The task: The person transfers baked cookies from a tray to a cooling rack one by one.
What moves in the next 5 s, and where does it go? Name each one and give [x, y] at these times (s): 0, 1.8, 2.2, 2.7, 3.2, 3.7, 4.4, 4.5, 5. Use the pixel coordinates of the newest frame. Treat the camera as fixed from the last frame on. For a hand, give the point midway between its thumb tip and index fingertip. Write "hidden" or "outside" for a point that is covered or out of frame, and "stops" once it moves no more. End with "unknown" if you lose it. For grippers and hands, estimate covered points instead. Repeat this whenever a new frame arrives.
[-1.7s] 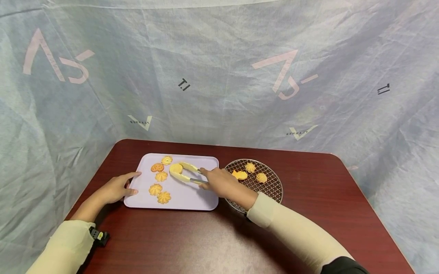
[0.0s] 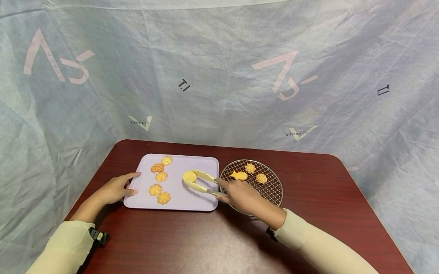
yellow-tipped metal tongs: [208, 183] [251, 192] [259, 193] [269, 198] [273, 201] [273, 201] [271, 200] [270, 200] [264, 200]
round yellow cookie: [189, 177] [229, 179] [237, 179] [246, 183] [251, 188] stops
right hand: [216, 189] [259, 196] [267, 198] [276, 203] [280, 208] [281, 208] [280, 207] [279, 207] [272, 206]

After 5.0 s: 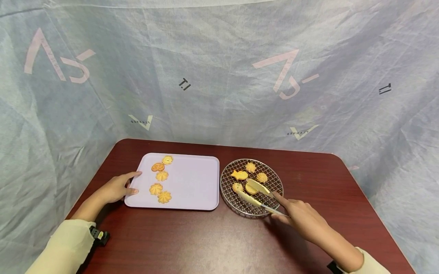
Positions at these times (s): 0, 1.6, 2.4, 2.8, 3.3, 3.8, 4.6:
yellow-tipped metal tongs: [265, 199] [226, 197] [204, 197] [196, 197] [188, 197] [184, 198] [188, 197]
right hand: [273, 205] [233, 199] [211, 200] [202, 199] [194, 199] stops

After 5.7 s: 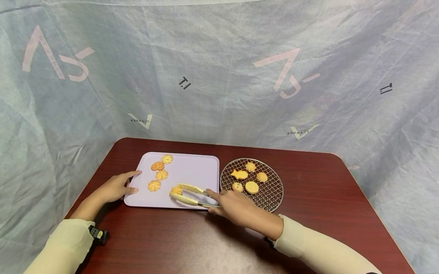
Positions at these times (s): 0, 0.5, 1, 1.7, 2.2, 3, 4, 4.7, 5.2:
yellow-tipped metal tongs: [201, 198] [211, 198] [221, 198] [240, 200] [253, 200] [277, 202] [291, 205] [288, 205] [280, 202]
flower-shaped swirl cookie: [176, 191] [186, 190] [196, 189] [214, 188] [227, 185] [252, 185] [266, 189] stops
right hand: [207, 201] [218, 202] [229, 202] [248, 204] [261, 206] [286, 208] [298, 213] [297, 213] [291, 214]

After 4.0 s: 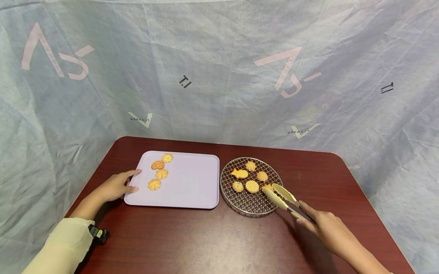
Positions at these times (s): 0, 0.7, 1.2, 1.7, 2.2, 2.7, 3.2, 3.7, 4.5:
yellow-tipped metal tongs: [291, 204] [289, 204] [280, 202] [266, 200] [251, 200] [237, 197] [223, 191] [208, 189] [192, 184]
right hand: [298, 213] [298, 212] [291, 213] [277, 207] [262, 205] [248, 202] [233, 195] [217, 194] [200, 188]

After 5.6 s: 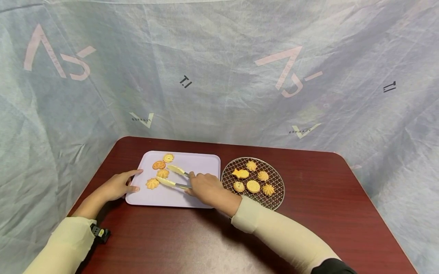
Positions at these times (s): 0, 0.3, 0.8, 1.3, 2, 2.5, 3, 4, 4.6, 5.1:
yellow-tipped metal tongs: [180, 179] [179, 179] [180, 179] [187, 180] [200, 184] [212, 184] [223, 184] [245, 188] stops
flower-shaped swirl cookie: [163, 174] [163, 174] [163, 174] [169, 174] [181, 177] [192, 175] [202, 174] [225, 177] [229, 178] [229, 179]
right hand: [189, 184] [188, 185] [189, 187] [195, 186] [208, 191] [220, 191] [231, 190] [253, 192] [257, 195] [256, 194]

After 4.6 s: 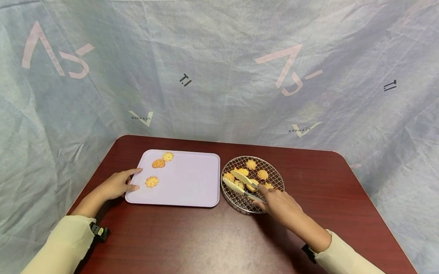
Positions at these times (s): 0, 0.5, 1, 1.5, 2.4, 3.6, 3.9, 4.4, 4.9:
yellow-tipped metal tongs: [248, 188] [247, 188] [237, 189] [223, 189] [195, 191] [166, 188] [168, 188] [189, 194] [237, 199]
flower-shaped swirl cookie: [152, 182] [152, 182] [152, 182] [152, 182] [152, 182] [150, 183] [151, 183] [169, 187] [215, 189]
right hand: [257, 194] [256, 193] [245, 193] [231, 193] [204, 194] [176, 194] [178, 195] [198, 198] [246, 204]

